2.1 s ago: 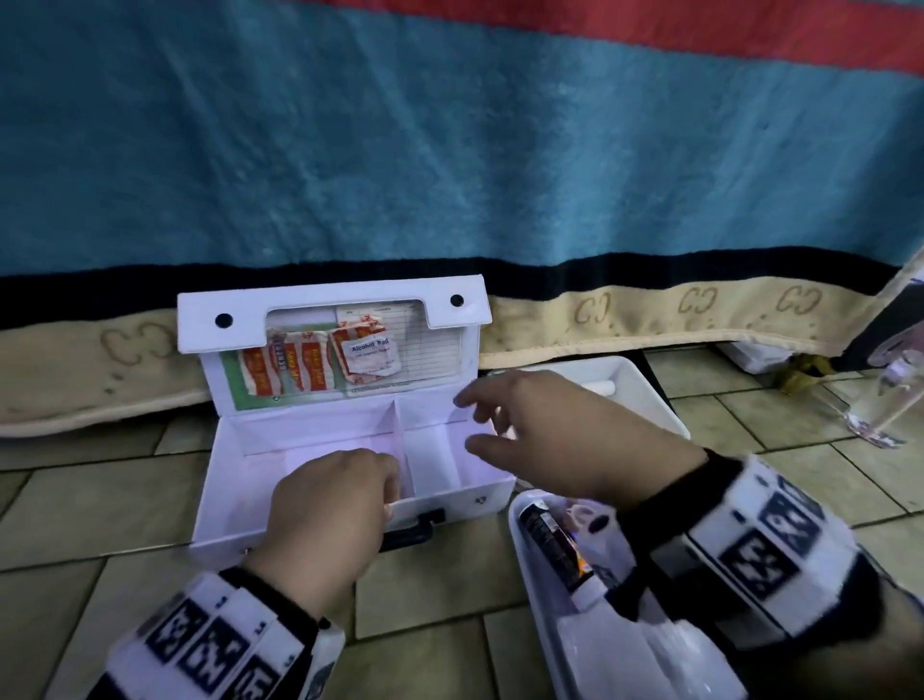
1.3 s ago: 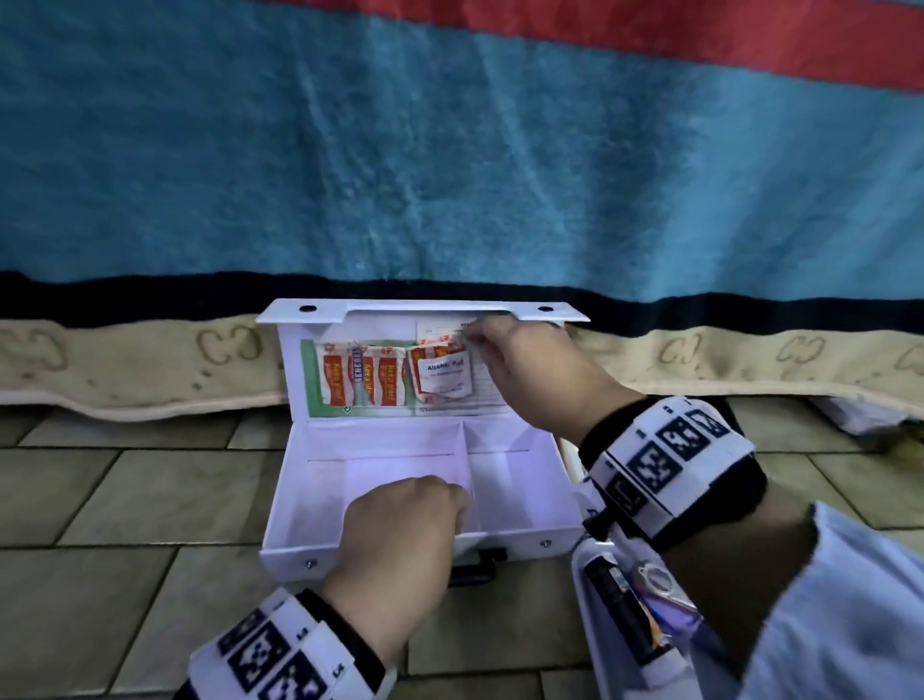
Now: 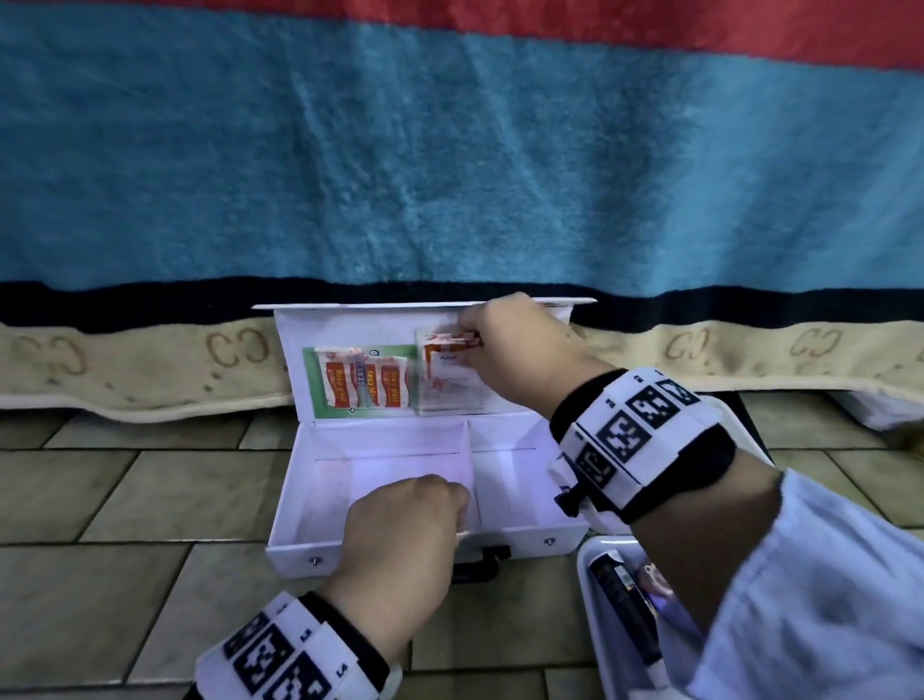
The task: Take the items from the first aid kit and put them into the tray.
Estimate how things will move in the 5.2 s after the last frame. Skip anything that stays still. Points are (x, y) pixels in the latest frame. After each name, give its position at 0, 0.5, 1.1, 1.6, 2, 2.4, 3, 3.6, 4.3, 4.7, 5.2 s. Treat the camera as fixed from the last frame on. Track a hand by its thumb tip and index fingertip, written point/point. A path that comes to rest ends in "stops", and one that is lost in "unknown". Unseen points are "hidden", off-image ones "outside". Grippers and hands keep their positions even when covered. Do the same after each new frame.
white alcohol pad packet: (453, 368) (810, 481) outside outside stops
orange adhesive bandage strip: hidden hidden (885, 679) (847, 682) outside outside outside outside outside hidden hidden
orange adhesive bandage strip: (440, 351) (790, 447) (838, 614) (797, 607) (829, 662) (829, 655) (812, 638) (840, 667) outside outside outside
left hand: (435, 521)/(459, 517) (683, 503)/(668, 463) (856, 660)/(886, 677) (822, 641)/(855, 655) outside (853, 694)/outside (833, 673)/(849, 689) (845, 688)/outside outside (800, 649)/(806, 671) (427, 451)/(438, 457)
right hand: (462, 347)/(456, 345) (825, 474)/(841, 496) outside outside outside outside outside outside outside outside (541, 473)/(534, 435)

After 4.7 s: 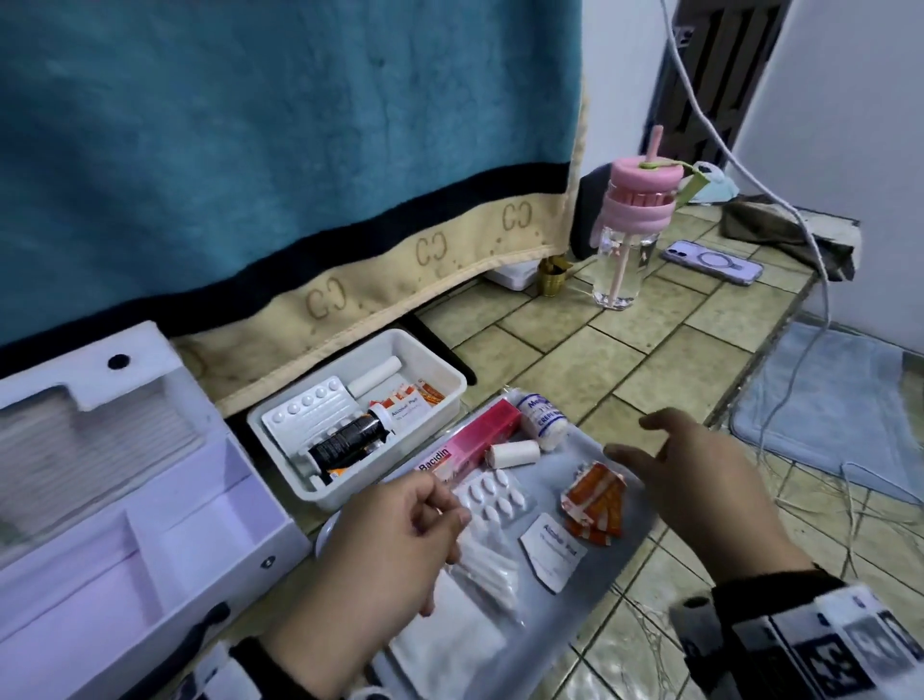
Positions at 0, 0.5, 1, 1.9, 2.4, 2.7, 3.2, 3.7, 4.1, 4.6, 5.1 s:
orange Keep Plast bandage: hidden outside outside outside (46, 485) (310, 437) (470, 429) (534, 459) (588, 480) hidden hidden
pair of orange adhesive bandages: hidden outside outside outside (126, 345) (539, 346) (586, 490) (574, 497) (574, 497) hidden hidden
left hand: (467, 506)/(466, 523) outside/(22, 600) outside outside outside (269, 409)/(275, 394) (459, 432)/(439, 429) (512, 453)/(489, 445) (487, 433)/(464, 427) (293, 467)/(271, 450) outside
right hand: (603, 445)/(638, 418) (118, 545)/(128, 497) outside outside (133, 330)/(178, 337) (591, 333)/(575, 341) (617, 476)/(625, 507) (587, 484)/(559, 448) (603, 470)/(612, 473) (443, 442)/(448, 397) (123, 490)/(103, 453)

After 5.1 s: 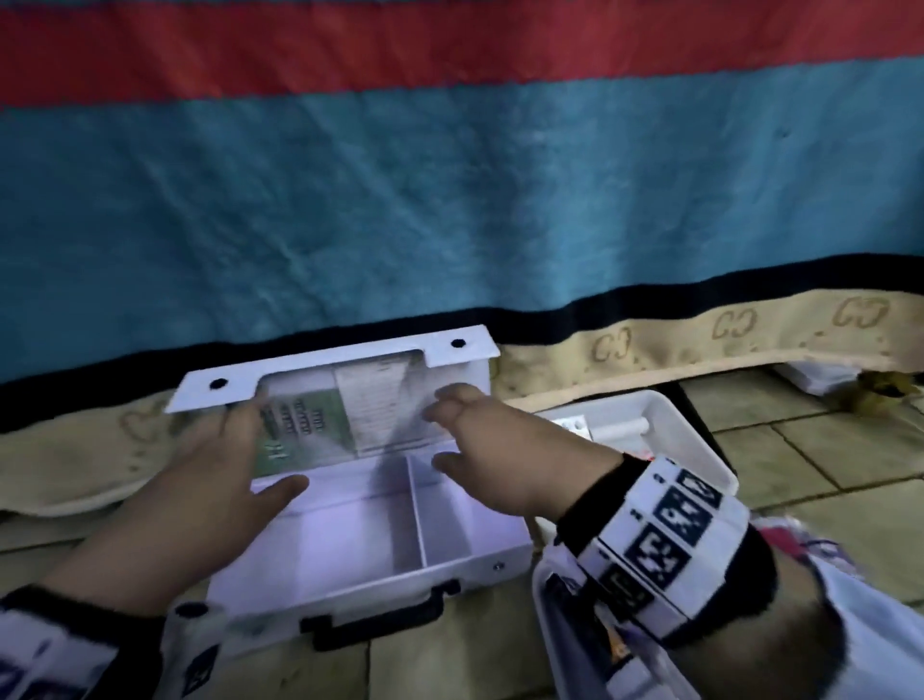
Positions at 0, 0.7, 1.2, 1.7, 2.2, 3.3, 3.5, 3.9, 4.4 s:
green first aid guide: (300, 429) (309, 435) (320, 297) (594, 445) (696, 509) outside outside (879, 554) (906, 589)
white lined card: (381, 403) (385, 415) (439, 223) outside outside (895, 627) stops
left hand: (300, 483)/(261, 394) (292, 421)/(289, 406) (272, 310)/(265, 327) (600, 472)/(601, 475) (696, 536)/(730, 537) (857, 555)/(870, 548) (737, 532)/(750, 525) (564, 544)/(519, 512) (534, 536)/(526, 571)
right hand: (436, 454)/(424, 416) (383, 376)/(399, 369) (523, 209)/(522, 210) outside outside outside outside (879, 561)/(893, 559) (680, 462)/(675, 447)

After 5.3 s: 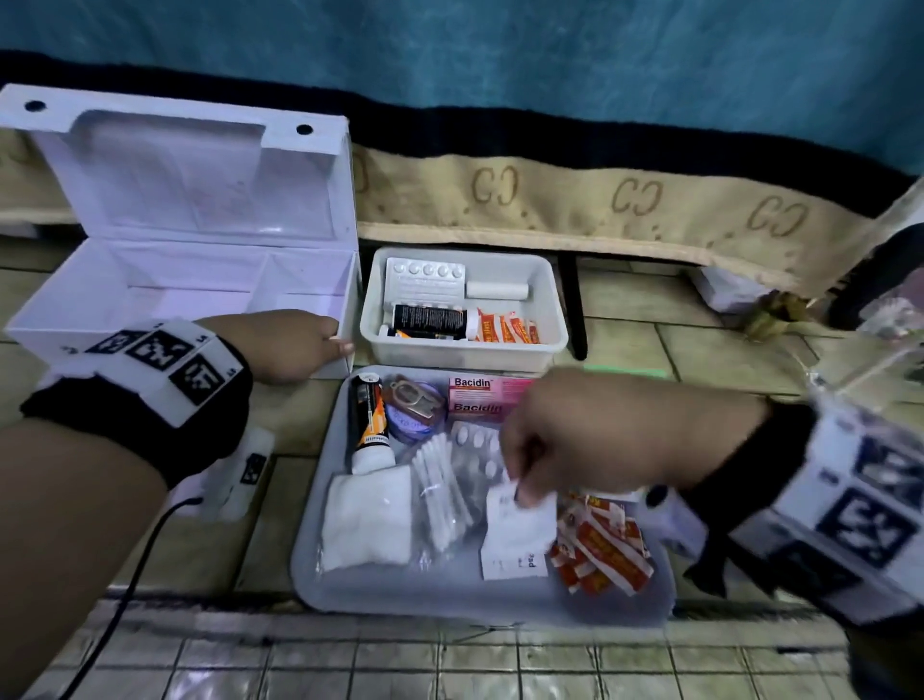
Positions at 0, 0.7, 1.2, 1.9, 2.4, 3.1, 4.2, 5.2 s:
white alcohol pad packet: (520, 517) (505, 556) stops
orange adhesive bandage strip: (523, 331) (523, 331) (523, 331) (522, 319) (547, 261) (603, 521) hidden hidden
orange adhesive bandage strip: hidden hidden hidden hidden (499, 328) (499, 328) (589, 510) (594, 514)
right hand: (512, 505)/(518, 484) (491, 318)/(502, 320) (511, 313)/(509, 311) (525, 296)/(525, 287) (556, 221)/(558, 223) (535, 327)/(535, 328) (579, 488)/(572, 482) (508, 323)/(518, 321)

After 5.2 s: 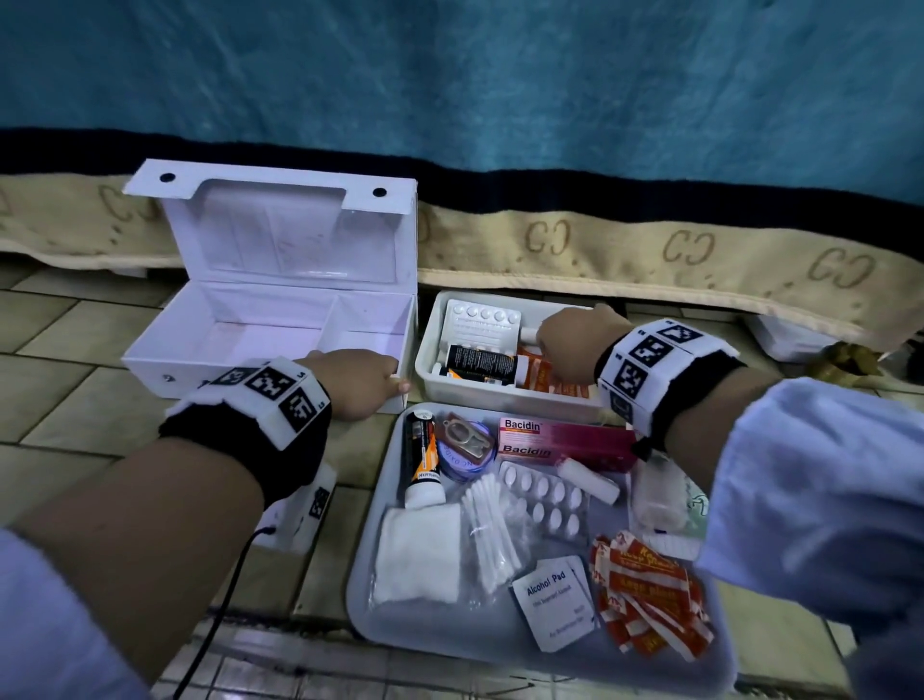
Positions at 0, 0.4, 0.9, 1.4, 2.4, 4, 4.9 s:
orange adhesive bandage strip: (556, 380) (598, 383) (624, 555) (624, 555) (624, 555) hidden hidden
orange adhesive bandage strip: hidden (549, 369) (549, 369) (548, 372) (608, 362) (620, 548) hidden
right hand: (557, 366)/(567, 365) (607, 365)/(613, 355) (578, 452)/(602, 429) (578, 366)/(582, 376) (603, 339)/(596, 340) (552, 380)/(555, 369) (637, 518)/(605, 507)

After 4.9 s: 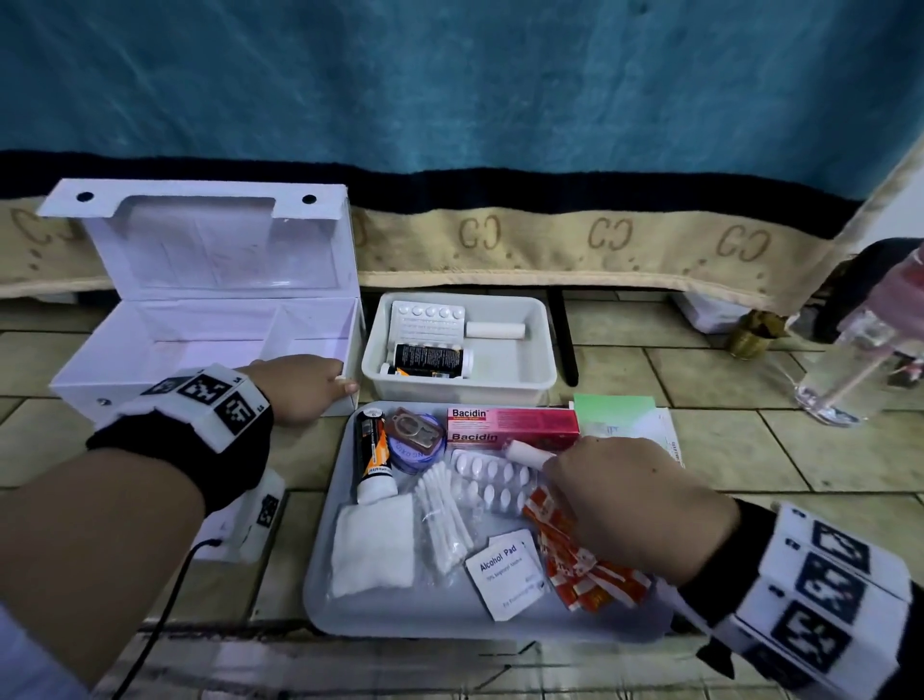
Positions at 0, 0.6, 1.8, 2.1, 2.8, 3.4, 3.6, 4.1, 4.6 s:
long white gauze roll: (495, 331) (479, 329) (498, 468) (515, 471) stops
black and orange tube with white cap: (432, 361) (432, 361) (432, 361) (432, 361) (418, 355) (427, 467) (415, 477) (426, 478) (426, 478)
black and orange tube with white cap: hidden hidden (395, 371) (395, 371) (395, 371) (395, 371) (395, 371) (395, 371) (434, 367)
right hand: (575, 485)/(548, 480) (500, 342)/(504, 331) (516, 491)/(537, 486) (447, 354)/(446, 356) (434, 366)/(445, 366) (437, 478)/(473, 470) (426, 489)/(436, 460) (466, 360)/(462, 362) (472, 370)/(496, 371)

